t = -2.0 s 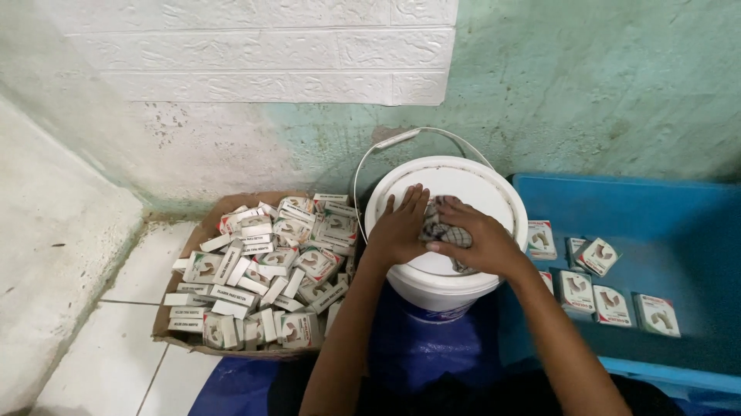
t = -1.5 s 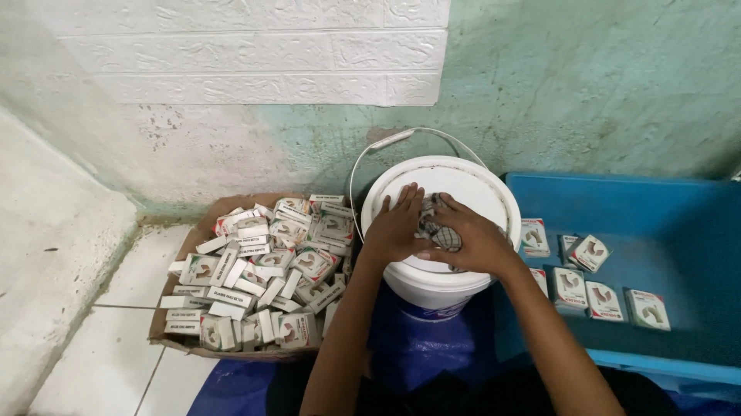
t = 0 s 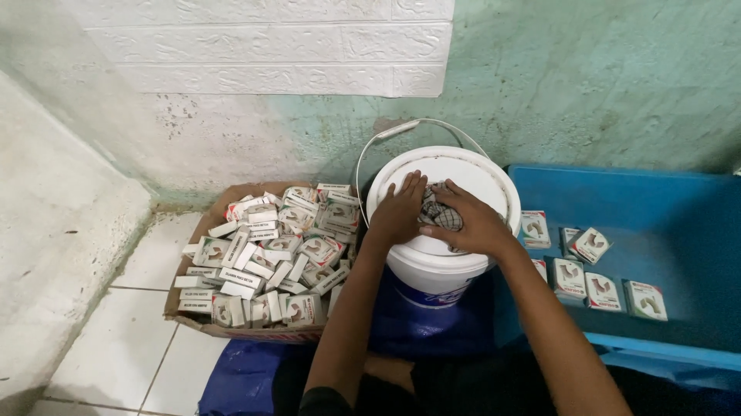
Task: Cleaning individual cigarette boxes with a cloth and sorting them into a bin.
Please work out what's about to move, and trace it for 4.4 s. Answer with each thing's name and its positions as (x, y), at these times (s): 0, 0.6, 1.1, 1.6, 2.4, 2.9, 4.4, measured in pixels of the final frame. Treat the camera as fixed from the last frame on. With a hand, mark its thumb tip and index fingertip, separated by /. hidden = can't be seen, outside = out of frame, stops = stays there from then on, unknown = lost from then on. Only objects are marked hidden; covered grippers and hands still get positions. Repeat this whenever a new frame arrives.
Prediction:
right hand: (423, 233)/(434, 203) (420, 220)/(428, 209) (420, 216)/(429, 204) stops

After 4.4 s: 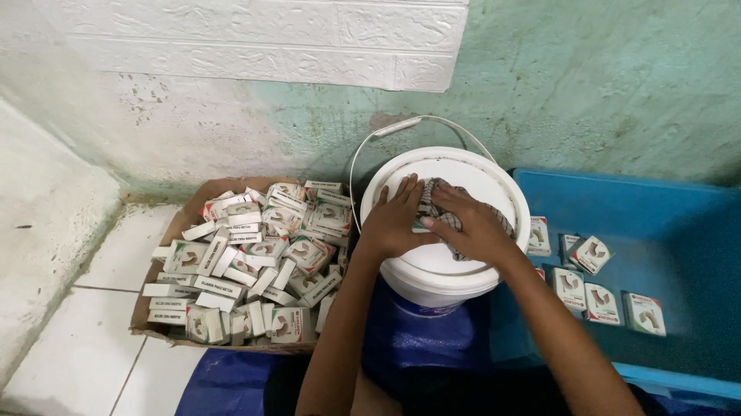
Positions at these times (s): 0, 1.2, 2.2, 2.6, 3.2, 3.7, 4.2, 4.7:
right hand: (426, 222)/(429, 205) (430, 225)/(431, 221) (432, 224)/(435, 221) (432, 226)/(432, 214) (431, 229)/(433, 224) (425, 228)/(431, 208) (429, 233)/(434, 230) (437, 233)/(432, 219)

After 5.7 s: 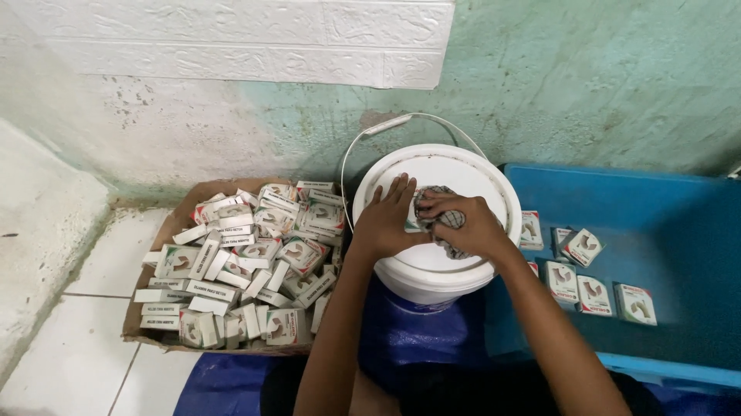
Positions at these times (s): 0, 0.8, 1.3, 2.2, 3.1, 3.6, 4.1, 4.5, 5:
right hand: (429, 229)/(427, 218) (432, 229)/(426, 224) (420, 222)/(420, 207) (428, 222)/(426, 215) (431, 216)/(425, 209) (420, 221)/(420, 211) (421, 230)/(427, 222) (422, 233)/(426, 219) (416, 236)/(417, 202)

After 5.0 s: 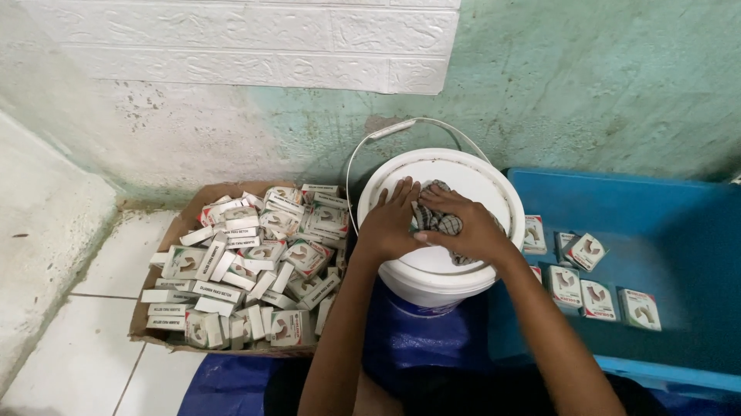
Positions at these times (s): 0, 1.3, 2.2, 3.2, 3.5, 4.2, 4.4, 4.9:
right hand: (420, 241)/(422, 207) (423, 228)/(425, 216) (427, 232)/(431, 221) (424, 232)/(427, 215) (421, 237)/(423, 212) (423, 233)/(425, 214) (420, 231)/(423, 210) (422, 236)/(428, 217)

